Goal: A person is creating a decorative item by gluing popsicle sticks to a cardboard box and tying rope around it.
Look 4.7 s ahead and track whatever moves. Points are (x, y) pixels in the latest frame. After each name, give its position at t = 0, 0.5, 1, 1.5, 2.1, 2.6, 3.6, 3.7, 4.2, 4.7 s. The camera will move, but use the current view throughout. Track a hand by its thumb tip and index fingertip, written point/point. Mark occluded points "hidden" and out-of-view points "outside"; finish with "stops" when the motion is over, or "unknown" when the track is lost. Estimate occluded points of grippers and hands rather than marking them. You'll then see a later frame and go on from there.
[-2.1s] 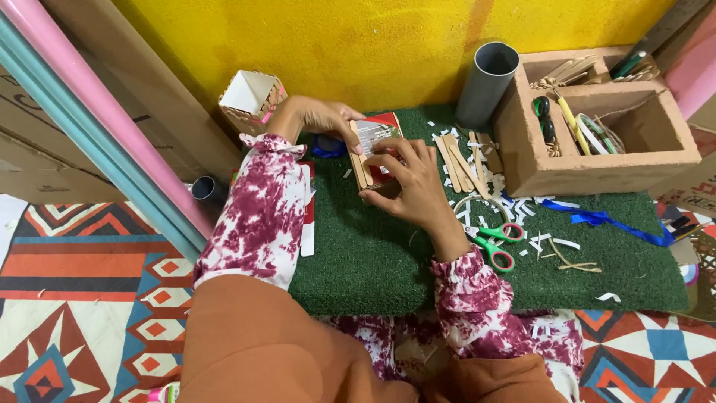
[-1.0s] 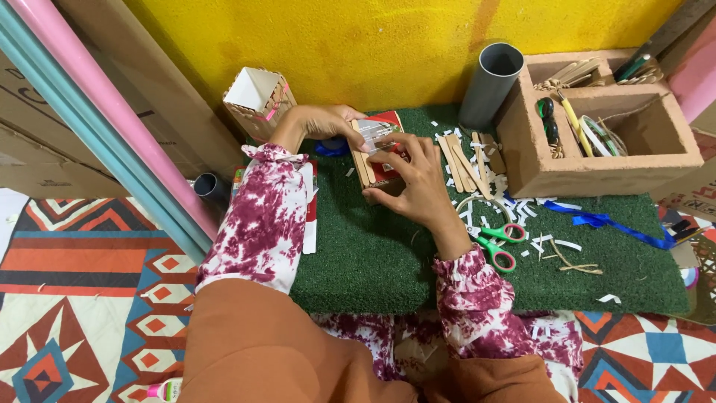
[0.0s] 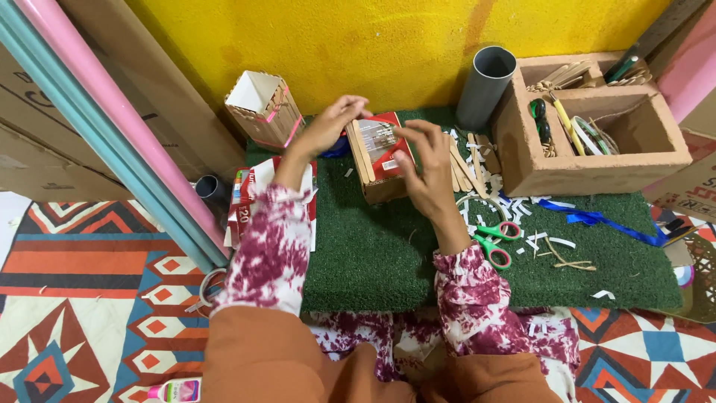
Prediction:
red cardboard box with popsicle sticks: (380, 156) (386, 155) (387, 153) (391, 151) (392, 146) (390, 146) (384, 151) (385, 150) (386, 152) (380, 164)
left hand: (360, 106)/(366, 98) (357, 162)/(352, 135) (377, 197)/(362, 181) (367, 193)/(357, 179) (360, 186)/(364, 164) (366, 190)/(364, 168) (381, 198)/(351, 168) (378, 197)/(351, 168) (351, 183)/(353, 164) (348, 182)/(346, 154)
right hand: (397, 153)/(392, 130) (409, 145)/(407, 123) (409, 144)/(406, 123) (412, 147)/(409, 122) (424, 146)/(419, 119) (434, 149)/(421, 114) (423, 151)/(406, 119) (424, 153)/(408, 121) (412, 155)/(408, 122) (406, 157)/(396, 138)

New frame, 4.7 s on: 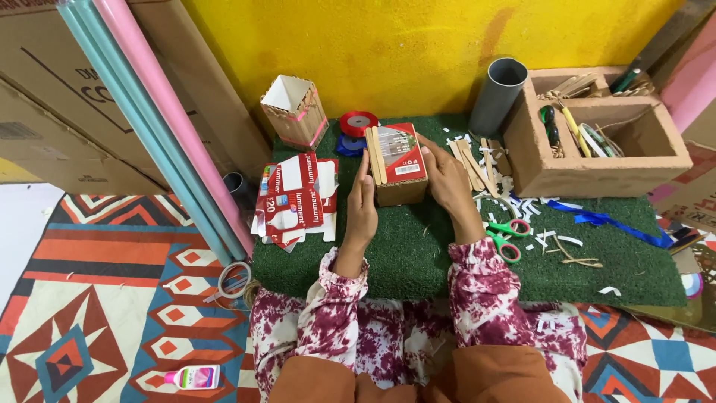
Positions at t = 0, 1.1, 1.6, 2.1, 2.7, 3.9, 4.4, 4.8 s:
green-handled scissors: (500, 235) (507, 239) (547, 215) (552, 206) (527, 208) (531, 204) (486, 271) (477, 268)
thin white tape roll: (496, 213) (496, 213) (497, 220) (492, 208) (480, 208) (483, 196) (478, 209) (482, 215)
left hand: (369, 175)/(366, 151) (458, 232)/(460, 224) (497, 241)/(492, 234) (468, 201)/(470, 206) (460, 194)/(462, 207) (472, 215)/(470, 216) stops
right hand: (422, 154)/(413, 137) (515, 252)/(521, 235) (529, 225)/(548, 194) (534, 213)/(553, 190) (505, 213)/(517, 193) (508, 206)/(525, 192) (483, 282)/(477, 263) (488, 272)/(466, 263)

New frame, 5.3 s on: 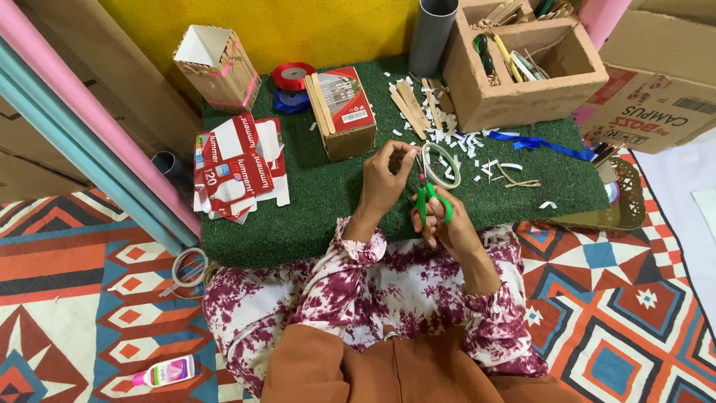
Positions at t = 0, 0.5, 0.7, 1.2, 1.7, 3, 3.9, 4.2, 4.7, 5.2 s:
green-handled scissors: (426, 194) (424, 191) (426, 191) (439, 192) (448, 190) (440, 176) (444, 157) stops
thin white tape roll: (441, 166) (442, 167) (443, 166) (448, 168) (448, 168) (458, 159) (462, 152) stops
left hand: (412, 152)/(412, 155) (415, 154)/(414, 155) (418, 153)/(415, 154) (421, 156)/(420, 156) (419, 157)/(421, 158) (400, 144)/(403, 146) (400, 147)/(409, 151) (401, 148)/(410, 150) (398, 143)/(403, 133) (402, 141)/(406, 129)
right hand: (433, 196)/(416, 194) (426, 195)/(414, 192) (428, 194)/(416, 191) (456, 186)/(424, 193) (471, 183)/(437, 195) (434, 182)/(440, 189) (439, 148)/(435, 142) (417, 150)/(416, 148) (418, 125)/(425, 120) (415, 137)/(427, 126)

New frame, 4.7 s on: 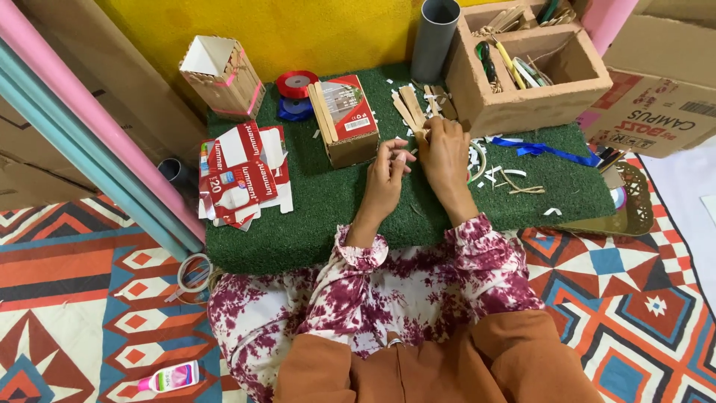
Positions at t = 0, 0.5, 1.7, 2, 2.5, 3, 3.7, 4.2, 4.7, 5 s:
wooden popsicle stick: (423, 134) (422, 143) (418, 145) (417, 146) (418, 145) (418, 145) (425, 152) stops
left hand: (401, 153)/(405, 143) (405, 152)/(409, 139) (404, 160)/(412, 152) (403, 161)/(409, 155) (404, 160)/(407, 159) (400, 157)/(405, 161) (412, 163)/(416, 168) (413, 165)/(418, 168) (415, 165)/(417, 169) (412, 160)/(416, 167)
right hand: (420, 135)/(427, 130) (418, 147)/(430, 136) (411, 155)/(411, 157) (410, 156)/(411, 160) (410, 156)/(409, 156) (420, 152)/(424, 150) (420, 155)/(432, 133) (422, 157)/(429, 140) (420, 156)/(422, 147) (418, 154)/(424, 142)

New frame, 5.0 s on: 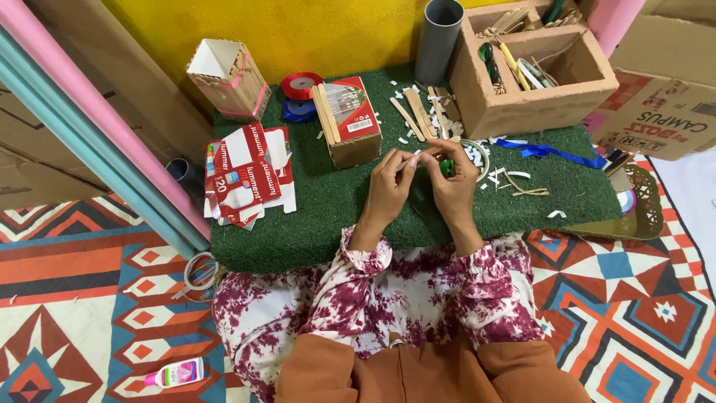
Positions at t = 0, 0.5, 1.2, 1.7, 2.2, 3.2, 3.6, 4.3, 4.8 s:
right hand: (421, 153)/(427, 140) (428, 149)/(429, 140) (419, 155)/(419, 153) (417, 155)/(418, 148) (416, 156)/(415, 149) (415, 157)/(414, 149) (417, 155)/(418, 149) (414, 156)/(414, 152) (411, 158)/(411, 153)

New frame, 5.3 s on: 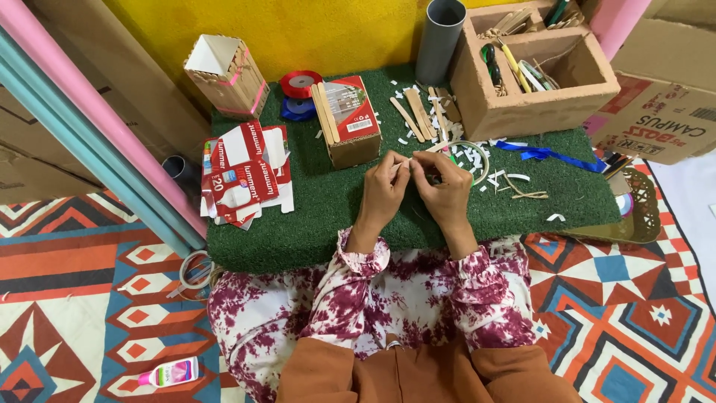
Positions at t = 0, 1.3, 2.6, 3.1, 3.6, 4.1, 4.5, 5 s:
wooden popsicle stick: (425, 152) (425, 154) (403, 163) (403, 161) (410, 162) stops
left hand: (408, 165)/(408, 169) (409, 165)/(413, 166) (397, 154)/(407, 155) (397, 153)/(405, 152) (404, 157)/(411, 155) (404, 158)/(411, 156) stops

